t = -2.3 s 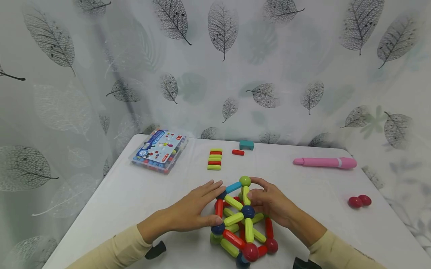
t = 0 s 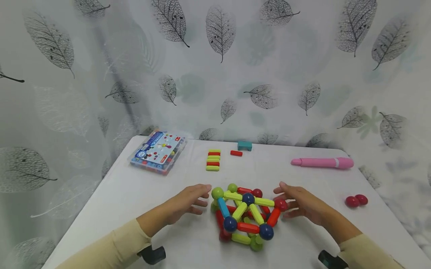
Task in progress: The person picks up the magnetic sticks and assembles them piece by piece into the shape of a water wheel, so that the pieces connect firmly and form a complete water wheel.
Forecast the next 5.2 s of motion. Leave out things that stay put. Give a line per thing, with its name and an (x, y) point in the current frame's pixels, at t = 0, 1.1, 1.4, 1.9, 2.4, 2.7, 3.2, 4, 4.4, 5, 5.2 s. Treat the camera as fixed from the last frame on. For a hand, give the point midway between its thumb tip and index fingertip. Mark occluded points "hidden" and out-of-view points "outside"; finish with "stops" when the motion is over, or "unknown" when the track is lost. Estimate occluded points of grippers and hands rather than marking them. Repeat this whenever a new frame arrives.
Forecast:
magnetic stick-and-ball wheel structure: (248, 216) (248, 213) (248, 208) (243, 205) stops
red magnetic stick: (236, 153) (236, 153) (236, 153) (236, 153) (236, 153) (236, 153) (236, 153) (236, 155) (236, 156) (251, 151) (257, 153)
left hand: (214, 189) (220, 188) (218, 186) (215, 196) (215, 201) stops
right hand: (277, 189) (277, 196) (277, 195) (273, 203) (273, 205) (273, 205) (257, 158) (236, 158) (237, 158) (252, 154) (259, 155)

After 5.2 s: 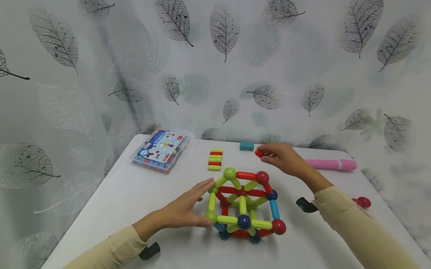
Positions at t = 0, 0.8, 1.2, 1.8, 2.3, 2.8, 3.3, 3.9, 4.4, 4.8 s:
red magnetic stick: (259, 154) (272, 193) (257, 210) (254, 214) stops
red magnetic ball: (355, 201) (355, 201) (355, 201) (355, 201) (355, 201) (355, 201) (352, 203) (351, 204) (306, 185) (270, 204)
right hand: (261, 155) (272, 192) (258, 210) (254, 214) (254, 214) (280, 203) (345, 190) (349, 206) (306, 186) (271, 203)

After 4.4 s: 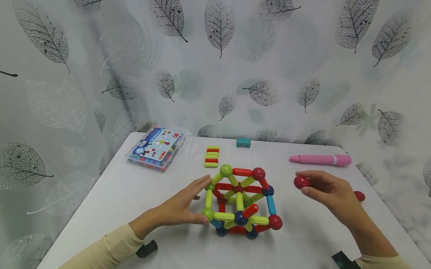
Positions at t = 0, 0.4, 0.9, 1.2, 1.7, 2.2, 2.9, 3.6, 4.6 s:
red magnetic ball: (302, 182) (266, 201) (261, 204) stops
right hand: (302, 183) (267, 200) (261, 203) (262, 203) (265, 203) (271, 199) (249, 149) (216, 149) (216, 151)

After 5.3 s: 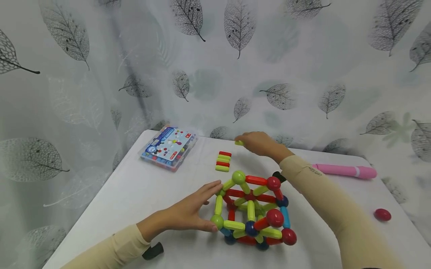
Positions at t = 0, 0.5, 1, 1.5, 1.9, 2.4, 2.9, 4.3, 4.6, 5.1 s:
lime-green magnetic stick: (239, 143) (262, 148) (291, 164) (285, 193) (277, 199) stops
right hand: (241, 144) (263, 148) (291, 160) (286, 183) (280, 186) (279, 186) (281, 186) (238, 147) (231, 152) (229, 156)

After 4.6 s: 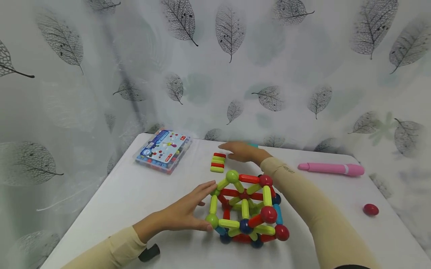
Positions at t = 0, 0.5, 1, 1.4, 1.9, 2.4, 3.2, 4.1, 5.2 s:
red magnetic stick: (220, 155) (219, 155) (222, 155) (223, 154) (224, 155) (229, 143) (263, 135) (292, 199) (280, 224)
right hand: (225, 153) (223, 157) (225, 158) (226, 157) (226, 156) (232, 144) (263, 134) (291, 200) (280, 224)

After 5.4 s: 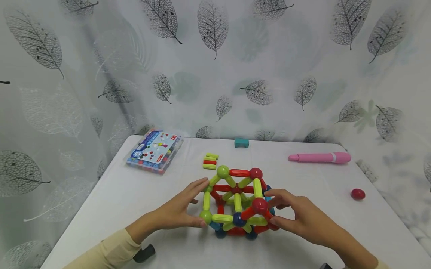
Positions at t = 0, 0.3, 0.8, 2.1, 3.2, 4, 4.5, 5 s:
lime-green magnetic stick: (209, 167) (209, 167) (209, 167) (209, 167) (208, 169) (213, 189) (229, 205) (232, 211)
left hand: (212, 201) (212, 201) (212, 200) (211, 170) (208, 172) (216, 191) (231, 208) (234, 213)

